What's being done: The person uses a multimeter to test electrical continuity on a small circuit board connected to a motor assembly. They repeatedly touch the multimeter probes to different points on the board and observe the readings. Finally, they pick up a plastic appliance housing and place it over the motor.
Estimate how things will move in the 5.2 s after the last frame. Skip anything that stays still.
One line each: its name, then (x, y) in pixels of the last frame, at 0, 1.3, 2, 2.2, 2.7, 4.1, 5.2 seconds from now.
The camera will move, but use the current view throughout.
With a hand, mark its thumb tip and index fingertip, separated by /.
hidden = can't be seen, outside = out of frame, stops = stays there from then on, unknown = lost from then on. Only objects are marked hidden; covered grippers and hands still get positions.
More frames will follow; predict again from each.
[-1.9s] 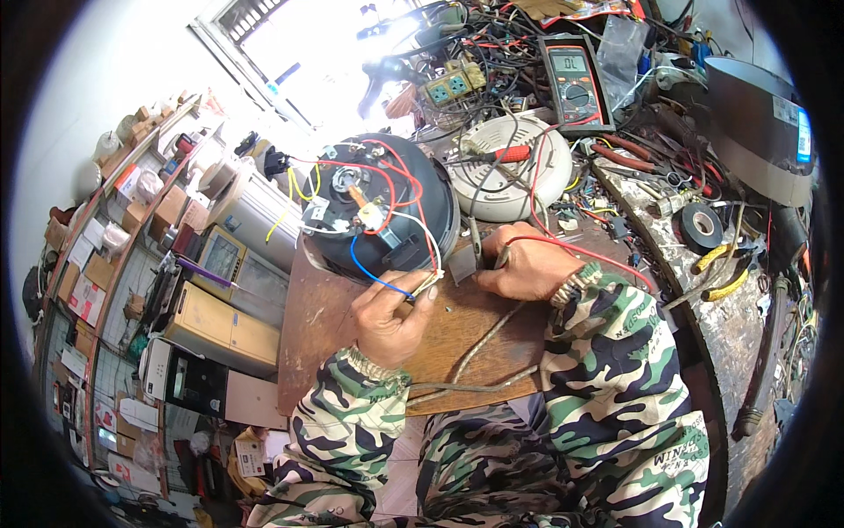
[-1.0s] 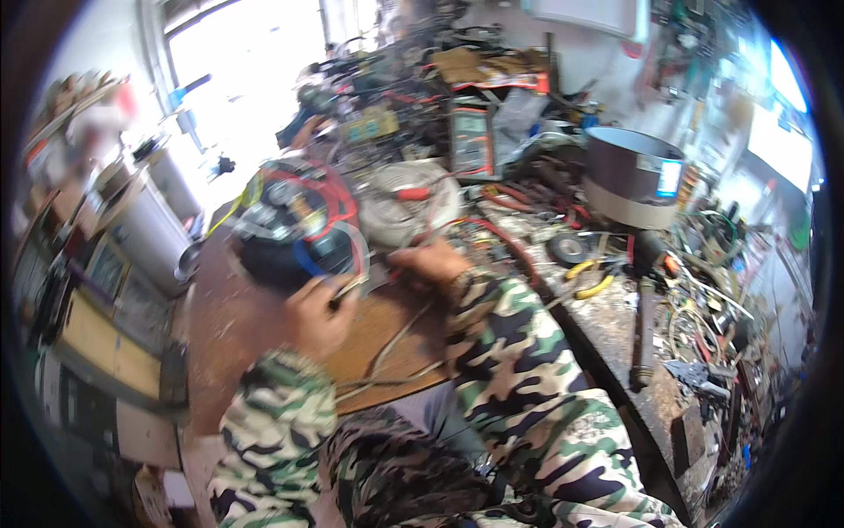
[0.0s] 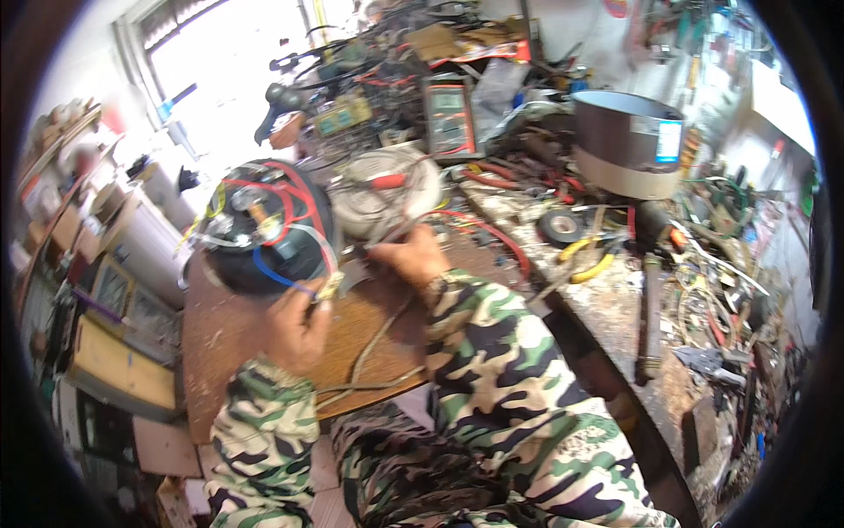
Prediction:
grey-brown cylindrical appliance housing: (628, 145) (629, 144) (532, 189) (476, 242) (469, 254) (478, 254) (481, 252)
right hand: (375, 250)/(386, 249) (643, 112)/(659, 126) (430, 274)/(447, 257) (384, 321)/(392, 297) (384, 339)/(387, 317) (381, 346)/(391, 329) (386, 346)/(396, 334)

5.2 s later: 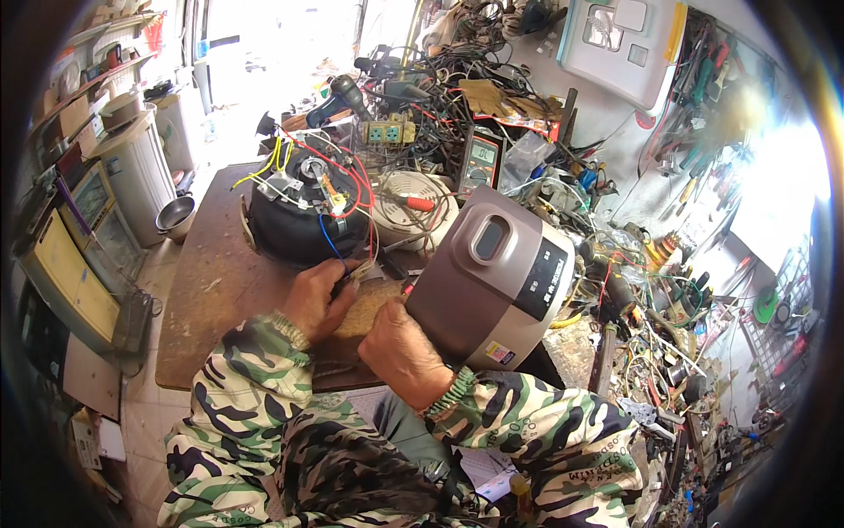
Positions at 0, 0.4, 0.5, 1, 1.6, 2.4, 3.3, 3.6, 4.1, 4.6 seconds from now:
grey-brown cylindrical appliance housing: (491, 280) (492, 282) (492, 282) (492, 263) (462, 273) (391, 276) (390, 264) (374, 248) (356, 247) (321, 215)
left hand: (350, 283)/(355, 261) (354, 283)/(358, 262) (349, 283)/(353, 263) (347, 284)/(350, 265) (349, 276)/(349, 260) (353, 283)/(358, 266) (351, 291)/(354, 267) (335, 277)/(353, 269) (344, 284)/(351, 276) (336, 277)/(347, 276)
right hand: (388, 337)/(400, 329) (386, 336)/(397, 318) (382, 335)/(389, 310) (424, 322)/(431, 315) (417, 352)/(465, 355) (399, 397)/(422, 396) (371, 397)/(383, 389) (359, 389)/(368, 384) (348, 383)/(354, 376) (283, 367)/(285, 346)

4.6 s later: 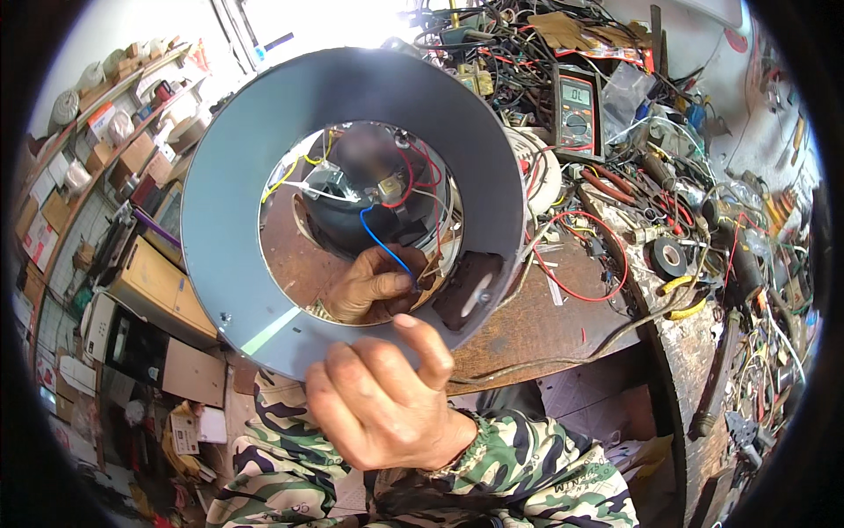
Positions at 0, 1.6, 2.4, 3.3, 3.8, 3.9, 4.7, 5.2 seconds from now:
grey-brown cylindrical appliance housing: (353, 214) (339, 175) (362, 214) (687, 177) (683, 179) (677, 184) stops
small wired circuit board: (430, 268) hidden (461, 264) (461, 254) (456, 264) stops
left hand: (414, 272)/(434, 266) (390, 254)/(419, 248) (435, 275)/(455, 258) (454, 273)/(461, 249) (447, 273)/(464, 259) (443, 273)/(462, 260) (444, 276)/(451, 267) (446, 267)/(455, 263)
right hand: (332, 389)/(332, 369) (278, 354)/(278, 341) (348, 394)/(343, 381) (654, 213)/(671, 199) (643, 204)/(657, 179) (617, 202)/(636, 178) (538, 245)/(567, 243) (536, 202)/(539, 204)

